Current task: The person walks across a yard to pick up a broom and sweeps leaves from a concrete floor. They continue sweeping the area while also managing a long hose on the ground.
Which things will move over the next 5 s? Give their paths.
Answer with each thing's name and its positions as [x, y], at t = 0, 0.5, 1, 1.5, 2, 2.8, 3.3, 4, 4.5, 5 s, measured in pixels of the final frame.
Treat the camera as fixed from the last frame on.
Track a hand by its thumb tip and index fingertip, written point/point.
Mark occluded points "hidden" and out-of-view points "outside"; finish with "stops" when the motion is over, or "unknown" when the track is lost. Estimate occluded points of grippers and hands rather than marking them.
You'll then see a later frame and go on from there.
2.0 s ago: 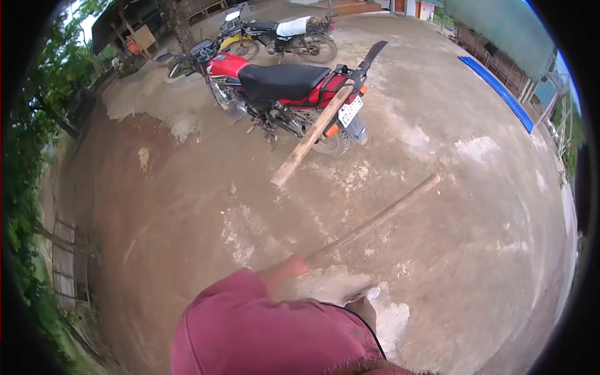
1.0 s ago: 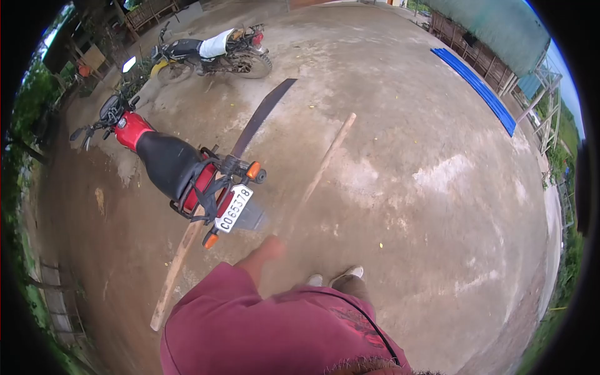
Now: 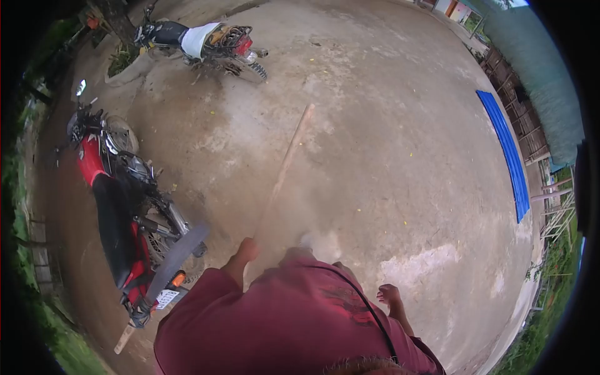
long wooden-handled stick broom: [263, 217] [292, 120] [310, 84] [293, 28] [288, 7] outside outside outside outside outside
left hand: [259, 246]/[256, 247] [298, 136]/[287, 138] [317, 90]/[310, 95] [301, 30]/[298, 34] [296, 7]/[291, 12] outside outside outside outside outside
right hand: [379, 289]/[377, 290] [422, 196]/[424, 196] [409, 51]/[407, 52] [398, 67]/[398, 69] outside outside outside outside outside outside

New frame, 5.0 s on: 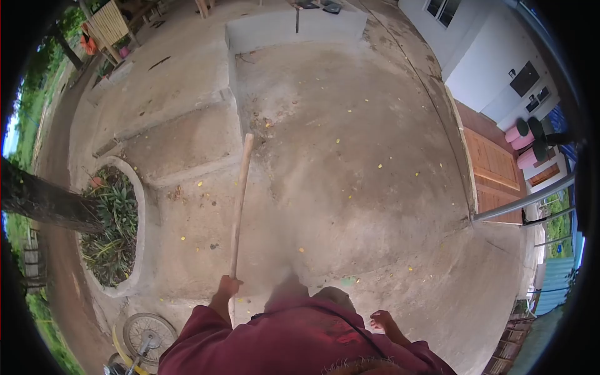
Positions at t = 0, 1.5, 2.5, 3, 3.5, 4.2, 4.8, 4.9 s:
long wooden-handled stick broom: [233, 262] [348, 7] outside outside outside outside outside outside
left hand: [242, 282]/[236, 283] [365, 23]/[362, 25] outside outside outside outside outside outside
right hand: [370, 316]/[368, 317] [419, 150]/[416, 149] [423, 68]/[421, 68] [425, 35]/[425, 35] [414, 27]/[413, 28] [400, 5]/[399, 5] outside outside

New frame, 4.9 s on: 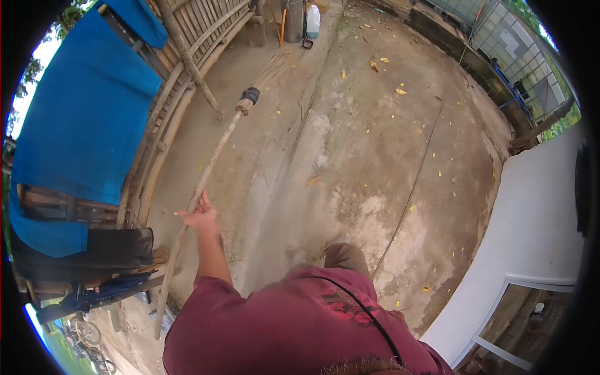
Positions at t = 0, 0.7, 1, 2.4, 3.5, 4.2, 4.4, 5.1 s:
long wooden-handled stick broom: [201, 187] [215, 145] stops
large yellow leaf: hidden hidden [297, 2] [297, 2] [297, 2] [297, 2] outside [311, 16]
left hand: [174, 211]/[191, 194] [322, 117]/[316, 124] [308, 85]/[302, 90] outside outside outside/[356, 0] outside [393, 18]/[394, 21]
right hand: [386, 315]/[382, 313] [427, 108]/[426, 110] [420, 98]/[419, 100] [402, 10]/[402, 12] outside outside outside outside

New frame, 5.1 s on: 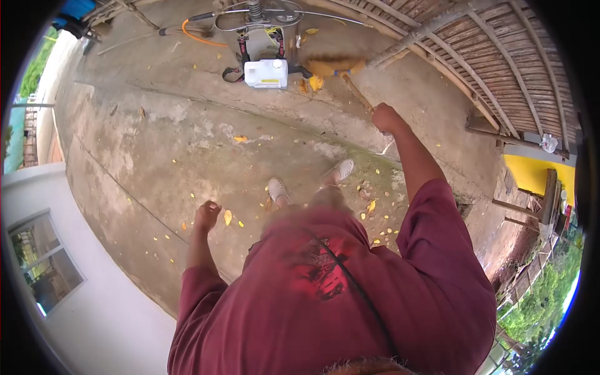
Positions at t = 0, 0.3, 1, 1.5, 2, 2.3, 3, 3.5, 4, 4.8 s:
short yellow grass broom: [352, 87] [337, 144] [405, 228] [402, 298] [425, 288] [463, 295] [478, 284] [473, 286] [484, 296] [501, 290]
large yellow leaf: [316, 82] [290, 157] hidden hidden hidden hidden hidden hidden hidden hidden
left hand: [221, 208]/[217, 208] [221, 257]/[220, 259] [274, 164]/[269, 165] [396, 191]/[392, 189] [470, 187]/[468, 182] [491, 206]/[489, 201] [511, 229]/[511, 226] [514, 269]/[514, 267] [523, 271]/[523, 268] [518, 287]/[518, 285]
right hand: [376, 118]/[379, 120] [401, 179]/[393, 172] [395, 271]/[394, 265] [390, 307]/[386, 307] [416, 297]/[416, 297] [456, 304]/[456, 303] [477, 290]/[478, 288] [478, 284]/[476, 285] [489, 295]/[491, 294] [515, 284]/[516, 284]

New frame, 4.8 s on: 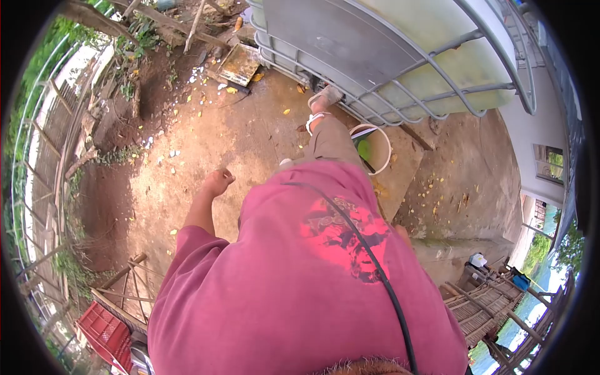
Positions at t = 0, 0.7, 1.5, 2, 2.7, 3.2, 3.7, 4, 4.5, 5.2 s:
short yellow grass broom: [410, 201] [381, 217] [410, 261] [435, 256] [450, 199] [447, 175] [462, 219] [441, 248] [439, 224] [437, 220]
left hand: [232, 178]/[228, 177] [234, 183]/[230, 183] [368, 177]/[363, 170] [393, 162]/[389, 155] [380, 239]/[373, 237] [407, 230]/[402, 227] [431, 202]/[426, 197] [460, 213]/[457, 207] [452, 190]/[449, 183] [450, 187]/[447, 181]
right hand: [391, 226]/[390, 228] [389, 238]/[389, 240] [386, 292]/[383, 292] [418, 281]/[416, 280] [454, 237]/[453, 230] [447, 189]/[445, 188] [456, 255]/[455, 249] [435, 269]/[433, 268] [427, 252]/[427, 250] [428, 248]/[428, 245]

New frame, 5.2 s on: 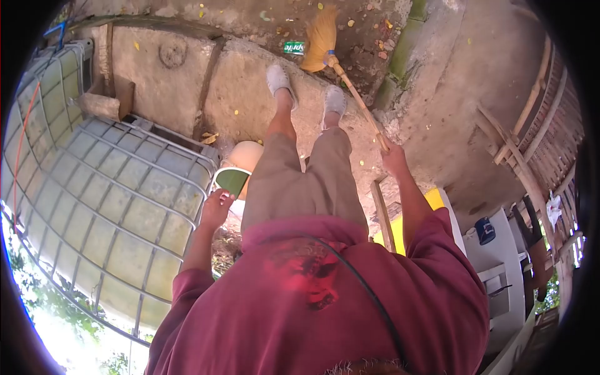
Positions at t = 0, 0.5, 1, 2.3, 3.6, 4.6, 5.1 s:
short yellow grass broom: [342, 75] [326, 66] [370, 46] [419, 43] outside outside outside
left hand: [232, 197]/[227, 194] [235, 184]/[232, 180] [204, 177]/[203, 175] [308, 190]/[303, 189] [267, 166]/[265, 167] [286, 76]/[281, 82] [302, 84]/[299, 90]
right hand: [383, 151]/[383, 135] [330, 95]/[332, 97] [414, 114]/[411, 104] [467, 107]/[463, 105] [313, 7]/[316, 9] outside outside

